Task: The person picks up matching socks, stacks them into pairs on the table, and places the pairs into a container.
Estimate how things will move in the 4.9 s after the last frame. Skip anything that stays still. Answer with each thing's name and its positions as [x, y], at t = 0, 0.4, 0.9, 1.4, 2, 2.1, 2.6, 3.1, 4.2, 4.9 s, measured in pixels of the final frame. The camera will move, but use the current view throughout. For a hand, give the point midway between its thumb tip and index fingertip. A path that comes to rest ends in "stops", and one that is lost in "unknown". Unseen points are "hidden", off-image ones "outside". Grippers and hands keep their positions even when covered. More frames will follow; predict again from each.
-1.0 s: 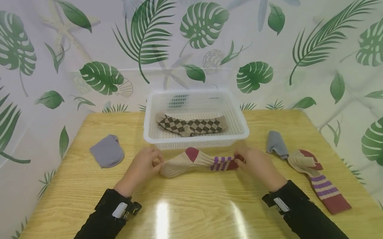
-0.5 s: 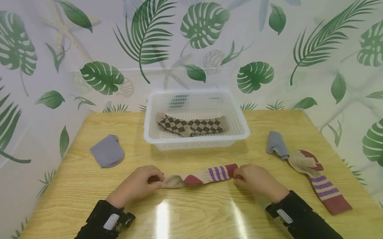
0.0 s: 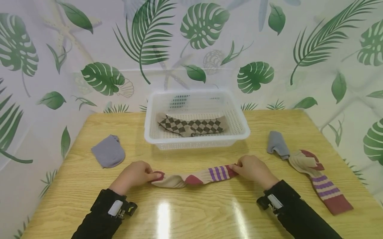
beige sock with purple stripes: [317, 175] [317, 175] [317, 175] [317, 175] [317, 175] [317, 175] [317, 175] [299, 161] [221, 165] [199, 173]
left hand: [164, 172] [163, 163] [163, 164] [188, 171] [189, 171] [189, 171] [186, 167] [186, 173] [187, 176] [189, 171]
right hand: [238, 166] [243, 159] [247, 167] [218, 174] [215, 174] [216, 174] [254, 159] [301, 155] [227, 153] [218, 163]

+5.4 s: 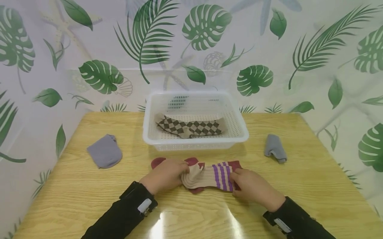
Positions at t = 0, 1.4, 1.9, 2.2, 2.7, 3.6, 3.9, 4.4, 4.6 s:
beige sock with purple stripes: [202, 176] [205, 162] [197, 171] [198, 170] [199, 171] [196, 177] stops
left hand: [193, 171] [184, 153] [176, 157] [179, 167] [170, 171] [166, 171] [172, 163] [163, 163] [162, 163]
right hand: [236, 183] [249, 158] [239, 159] [231, 172] [236, 173] [239, 175] [239, 169] [241, 168] [242, 166]

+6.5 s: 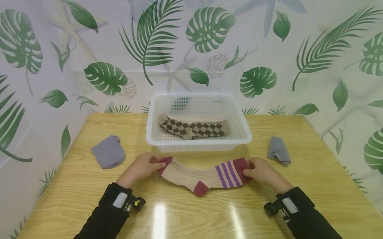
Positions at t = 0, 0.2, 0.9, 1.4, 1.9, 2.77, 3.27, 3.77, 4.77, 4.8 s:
beige sock with purple stripes: [200, 182] [200, 180] [195, 122] [193, 128] [194, 129] hidden hidden hidden hidden hidden
beige sock with purple stripes: [200, 180] [200, 178] [195, 121] [193, 127] stops
plain grey sock: [109, 153] [109, 153] [109, 153] [109, 153] [109, 153] [109, 153] [109, 153] [109, 153] [150, 176] [155, 178]
left hand: [171, 161] [172, 153] [163, 100] [172, 113] [180, 120] [197, 138] [196, 138] [187, 116] [153, 168] [156, 170]
right hand: [246, 166] [248, 157] [246, 106] [233, 115] [228, 127] [201, 137] [201, 137] [208, 128] [218, 188] [217, 188]

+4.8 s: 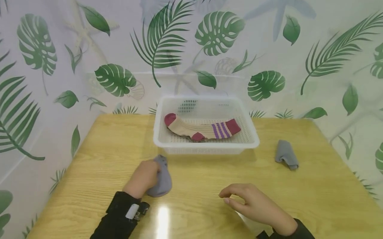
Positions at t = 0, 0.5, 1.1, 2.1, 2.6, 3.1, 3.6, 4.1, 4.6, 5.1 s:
plain grey sock: [162, 179] [222, 196] [217, 184] [219, 167] [209, 178] [205, 178] [206, 182] [206, 182] [204, 182] [206, 179]
left hand: [163, 171] [217, 185] [225, 200] [196, 164] [188, 166] [187, 178] [186, 190] [178, 186] [180, 175] [181, 163]
right hand: [225, 190] [225, 180] [234, 185] [242, 164] [234, 170] [232, 193] [239, 189] [241, 188] [245, 182] [239, 166]

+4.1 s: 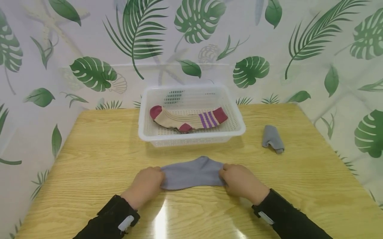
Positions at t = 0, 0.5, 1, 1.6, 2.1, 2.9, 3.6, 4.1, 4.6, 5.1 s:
plain grey sock: [194, 173] [190, 173] [193, 170] [193, 168] [162, 163] stops
plain grey sock: [273, 139] [273, 139] [273, 139] [273, 139] [273, 139] [262, 143] [232, 148] [210, 163] [205, 165] [204, 171]
left hand: [167, 180] [169, 168] [169, 156] [166, 154] [159, 151] [165, 153] [185, 157] [201, 156] [203, 162] [208, 166]
right hand: [229, 176] [232, 170] [226, 155] [229, 153] [261, 138] [263, 155] [246, 143] [227, 149] [208, 156] [207, 158]

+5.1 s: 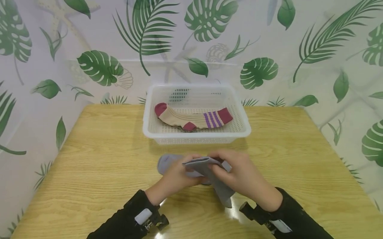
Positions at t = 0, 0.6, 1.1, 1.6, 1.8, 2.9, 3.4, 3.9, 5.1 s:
plain grey sock: [168, 163] [168, 163] [168, 163] hidden hidden hidden hidden hidden [199, 169]
plain grey sock: [211, 173] [211, 160] [197, 164] stops
left hand: [212, 166] [191, 168] [172, 152] [174, 157] [173, 157] [200, 183] [195, 178] [190, 159] [171, 154]
right hand: [213, 159] [245, 134] [234, 152] [232, 155] [232, 155] [210, 175] [210, 184] [218, 163] [232, 162]

